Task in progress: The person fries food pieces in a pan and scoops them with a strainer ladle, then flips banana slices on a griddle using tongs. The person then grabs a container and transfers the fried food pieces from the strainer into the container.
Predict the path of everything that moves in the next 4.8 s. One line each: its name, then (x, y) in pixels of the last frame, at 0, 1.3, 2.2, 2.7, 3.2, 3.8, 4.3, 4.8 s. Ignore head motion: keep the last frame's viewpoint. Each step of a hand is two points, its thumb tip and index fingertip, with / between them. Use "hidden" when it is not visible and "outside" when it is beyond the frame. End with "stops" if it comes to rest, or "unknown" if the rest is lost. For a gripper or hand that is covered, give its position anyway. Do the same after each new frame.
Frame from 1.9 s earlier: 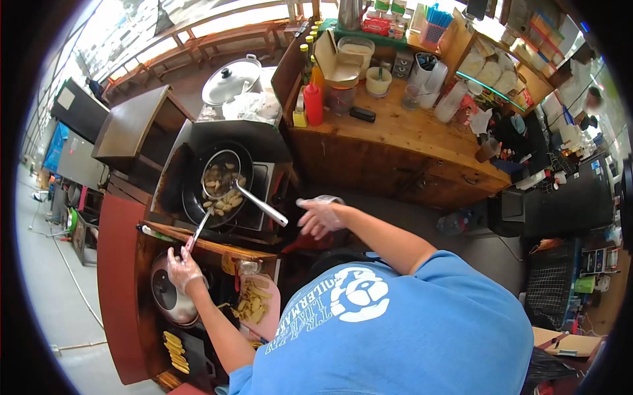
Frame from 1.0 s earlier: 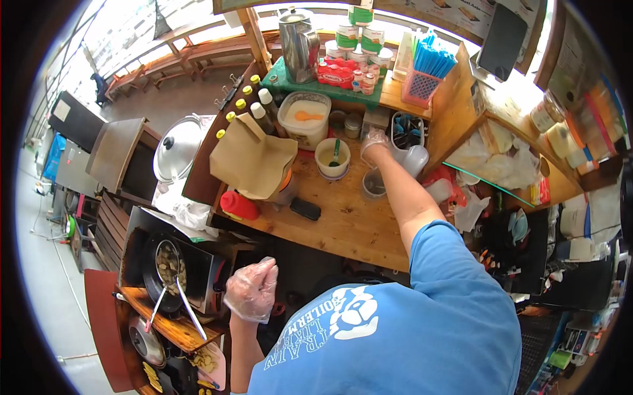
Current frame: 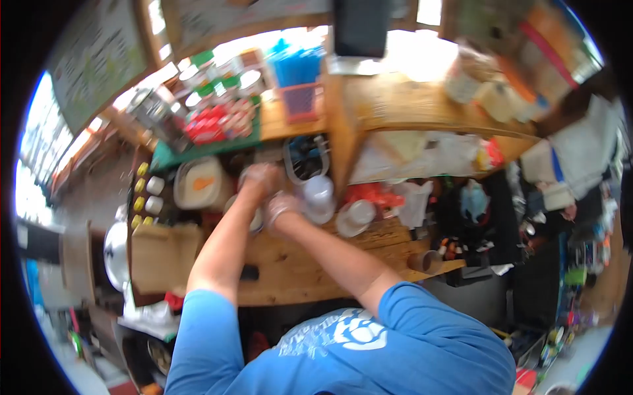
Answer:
wire strainer ladle with steel handle: (163, 357) (163, 357) (175, 368) stops
left hand: (270, 176)/(269, 177) (171, 334)/(170, 324) outside (156, 382)/(157, 381) (155, 376)/(155, 374) (157, 375)/(157, 373) (158, 376)/(157, 373) (157, 371)/(157, 369)
right hand: (274, 218)/(275, 207) (257, 193)/(258, 184) outside outside outside stops

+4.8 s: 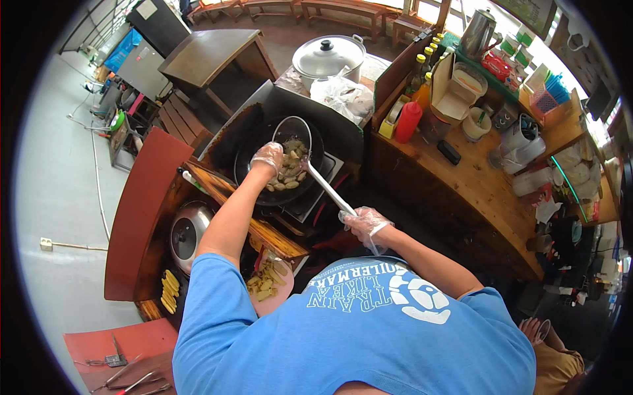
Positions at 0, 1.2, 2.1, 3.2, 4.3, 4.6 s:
wire strainer ladle with steel handle: (306, 163) (307, 163) (299, 171) (299, 171) (294, 146) (293, 137)
metal spatula with pink grip: (230, 211) (230, 211) (230, 211) (230, 211) (234, 184) (222, 179)
batch of fried food pieces: (290, 167) (283, 163) (283, 163) (283, 163) (282, 175) (277, 172)
small wooden food pick: hidden (266, 139) (398, 109) hidden hidden hidden
single fried food piece: hidden (273, 135) (407, 104) hidden hidden hidden
left hand: (278, 151)/(276, 152) (264, 139)/(263, 140) (390, 109)/(393, 114) (428, 109)/(424, 111) (223, 194)/(219, 197) (213, 190)/(212, 193)
right hand: (344, 215)/(349, 226) (335, 204)/(342, 217) (376, 189)/(381, 206) (391, 186)/(391, 199) (337, 189)/(339, 199) (337, 181)/(339, 192)

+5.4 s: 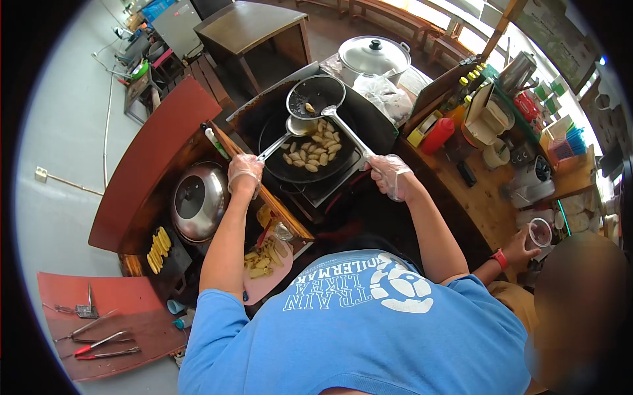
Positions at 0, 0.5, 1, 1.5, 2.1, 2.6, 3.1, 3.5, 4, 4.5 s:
wire strainer ladle with steel handle: (329, 112) (336, 109) (337, 114) (342, 117) (347, 115) (342, 115) (337, 118) stops
metal spatula with pink grip: (274, 147) (258, 141) (256, 154) (283, 170) (290, 145) (280, 148) (270, 153) (277, 141) (260, 147) (263, 174)
left hand: (262, 160)/(257, 158) (249, 153)/(244, 153) (243, 168)/(240, 166) (265, 178)/(261, 177) (278, 159)/(272, 158) (268, 160)/(262, 158) (259, 164)/(254, 164) (267, 153)/(260, 150) (251, 160)/(246, 162) (246, 181)/(242, 181)
right hand: (371, 154)/(371, 166) (377, 153)/(377, 165) (381, 157)/(381, 169) (388, 161)/(389, 174) (390, 163)/(389, 173) (389, 159)/(388, 172) (385, 159)/(385, 172) (386, 155)/(385, 169) stops

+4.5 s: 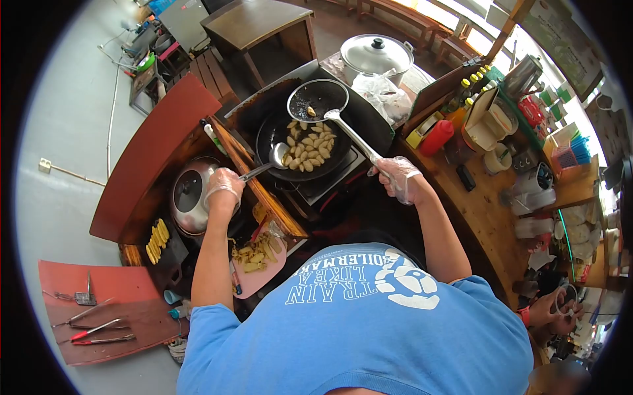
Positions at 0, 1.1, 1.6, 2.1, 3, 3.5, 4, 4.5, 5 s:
wire strainer ladle with steel handle: (332, 115) (329, 112) (332, 114) (324, 114) (327, 117) (334, 128) (354, 132) (340, 137) (331, 135)
metal spatula with pink grip: (257, 172) (258, 143) (288, 156) (282, 154) (277, 178) (302, 159) (295, 157) (277, 161) (271, 146)
batch of fried food pieces: (309, 146) (307, 138) (315, 140) (303, 149) (309, 145) (301, 132) (300, 132) (292, 137) (301, 142)
left hand: (240, 178)/(236, 178) (249, 155)/(245, 158) (274, 165)/(270, 165) (269, 167)/(265, 164) (257, 187)/(255, 186) (296, 171)/(295, 169) (291, 170)/(286, 165) (269, 179)/(266, 176) (262, 174)/(259, 171)
right hand: (378, 157)/(379, 172) (376, 157)/(378, 172) (378, 160)/(379, 175) (372, 158)/(374, 173) (371, 162)/(371, 177) (380, 176)/(382, 188) (395, 175)/(401, 191) (383, 173)/(389, 187) (373, 180)/(377, 187)

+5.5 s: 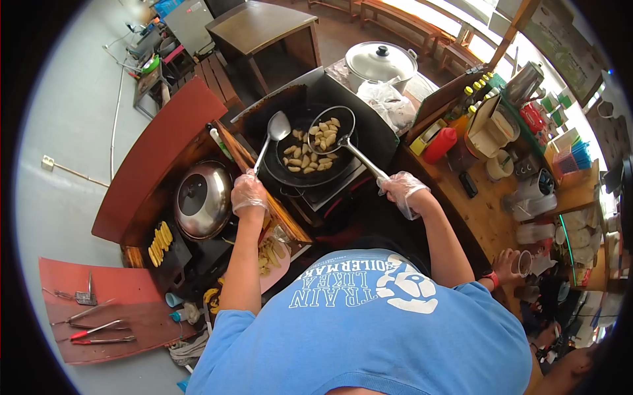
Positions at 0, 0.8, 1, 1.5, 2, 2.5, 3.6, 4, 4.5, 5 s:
wire strainer ladle with steel handle: (344, 141) (349, 128) (353, 138) (355, 142) (338, 142) (344, 137) (350, 138) (333, 142) (342, 140) (354, 130)
metal spatula with pink grip: (263, 152) (315, 172) (309, 167) (293, 162) (286, 155) (266, 178) (292, 157) (288, 156) (276, 187) (314, 174)
batch of fried food pieces: (313, 146) (325, 127) (322, 136) (322, 139) (316, 140) (323, 132) (329, 136) (314, 141) (320, 136) (333, 126)
left hand: (256, 174)/(254, 175) (303, 187)/(300, 185) (307, 180)/(302, 178) (291, 177)/(284, 173) (273, 181)/(269, 174) (249, 187)/(250, 185) (287, 172)/(283, 168) (277, 183)/(273, 175) (261, 198)/(262, 194) (307, 186)/(304, 184)
right hand: (382, 184)/(385, 191) (397, 177)/(399, 184) (402, 178)/(407, 186) (397, 176)/(400, 184) (380, 184)/(387, 190) (383, 185)/(391, 192) (398, 171)/(409, 177) (386, 177)/(396, 182) (389, 182)/(396, 186) (406, 174)/(414, 179)

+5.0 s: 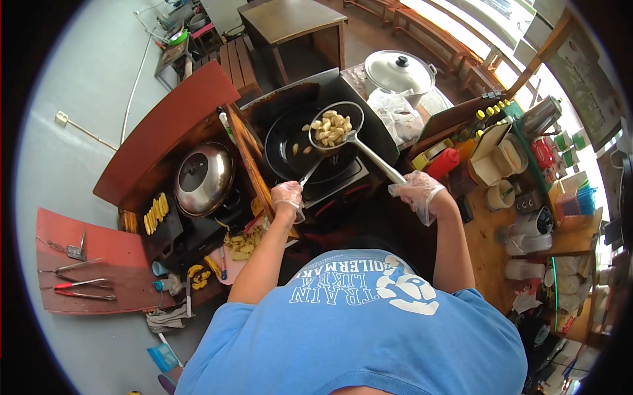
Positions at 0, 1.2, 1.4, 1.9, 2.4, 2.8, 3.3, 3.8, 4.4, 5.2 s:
wire strainer ladle with steel handle: (351, 136) (348, 152) (347, 153) (346, 133) (355, 144) (350, 152) (340, 153) (348, 153) (345, 151) (334, 152)
metal spatula with pink grip: (311, 173) (290, 152) (272, 162) (306, 180) (303, 161) (291, 148) (272, 157) (287, 168) (300, 157) (297, 180)
batch of fried food pieces: (331, 129) (330, 141) (329, 140) (328, 121) (335, 133) (333, 141) (323, 143) (331, 140) (331, 143) (316, 136)
left hand: (301, 183)/(299, 180) (277, 180)/(275, 172) (264, 185)/(261, 179) (291, 192)/(290, 191) (299, 169)/(294, 165) (281, 166)/(278, 162) (271, 178)/(270, 175) (278, 183)/(277, 180) (290, 181)/(285, 174) (290, 194)/(283, 187)
right hand: (395, 188)/(403, 195) (381, 200)/(389, 206) (380, 202)/(388, 205) (383, 190)/(391, 194) (393, 200)/(400, 207) (384, 202)/(394, 208) (374, 201)/(384, 206) (381, 202)/(391, 207) (377, 199)/(387, 205) (371, 210)/(377, 207)

